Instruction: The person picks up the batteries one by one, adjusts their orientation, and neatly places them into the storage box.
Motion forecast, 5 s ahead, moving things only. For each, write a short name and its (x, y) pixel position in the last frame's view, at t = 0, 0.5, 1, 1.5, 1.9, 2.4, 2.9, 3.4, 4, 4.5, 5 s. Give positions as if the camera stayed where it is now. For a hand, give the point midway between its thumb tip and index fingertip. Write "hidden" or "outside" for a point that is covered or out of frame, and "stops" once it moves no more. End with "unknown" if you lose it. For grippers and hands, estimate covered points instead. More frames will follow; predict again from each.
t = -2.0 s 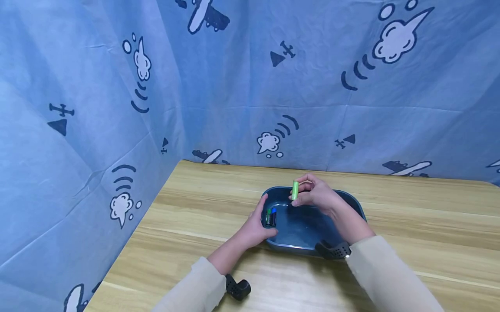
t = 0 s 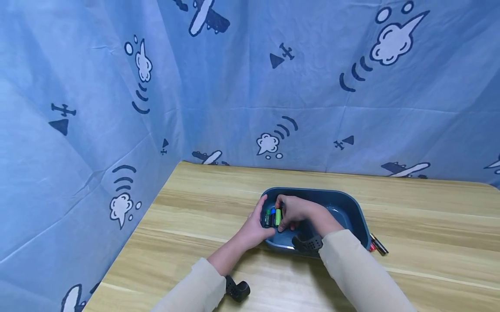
black and gold battery: (379, 245) (379, 245) (379, 245) (379, 245) (381, 242) (387, 210) (368, 200) (353, 197) (336, 193) (323, 191) (315, 190)
right hand: (286, 218) (290, 206) (385, 226) (385, 246) (386, 243) (392, 213) (373, 202) (360, 200) (341, 195) (330, 193) (322, 191)

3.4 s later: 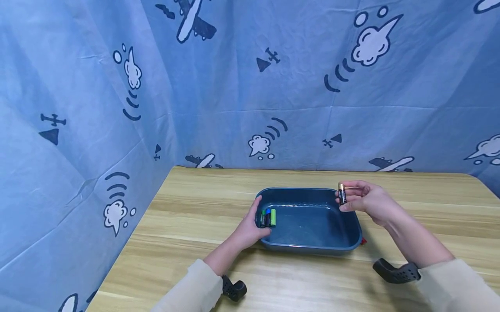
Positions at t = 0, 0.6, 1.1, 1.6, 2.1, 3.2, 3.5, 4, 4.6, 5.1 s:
black and gold battery: (342, 193) (325, 190) (313, 189) (306, 188) (300, 189) (282, 195) (280, 199) (281, 208) (285, 214) (283, 217)
right hand: (348, 195) (331, 192) (320, 190) (312, 189) (306, 190) (289, 197) (288, 200) (288, 212) (291, 220) (288, 220)

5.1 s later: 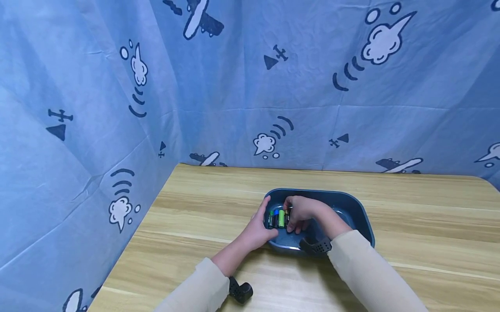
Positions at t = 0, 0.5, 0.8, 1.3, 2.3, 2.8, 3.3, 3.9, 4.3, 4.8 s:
red battery: hidden hidden hidden hidden hidden hidden (380, 204) (374, 191) (369, 187) (360, 184)
right hand: (293, 220) (307, 198) (353, 180) (372, 233) (371, 238) (374, 236) (385, 208) (378, 195) (374, 189) (366, 185)

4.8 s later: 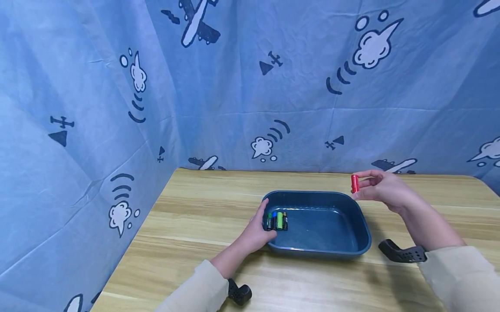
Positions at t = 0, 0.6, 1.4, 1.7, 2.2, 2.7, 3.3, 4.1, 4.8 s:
red battery: (355, 184) (341, 184) (323, 187) (316, 189) (306, 190) (299, 192) (291, 201) (292, 218) (289, 220)
right hand: (361, 186) (347, 186) (330, 189) (324, 190) (313, 192) (306, 193) (298, 202) (299, 220) (295, 221)

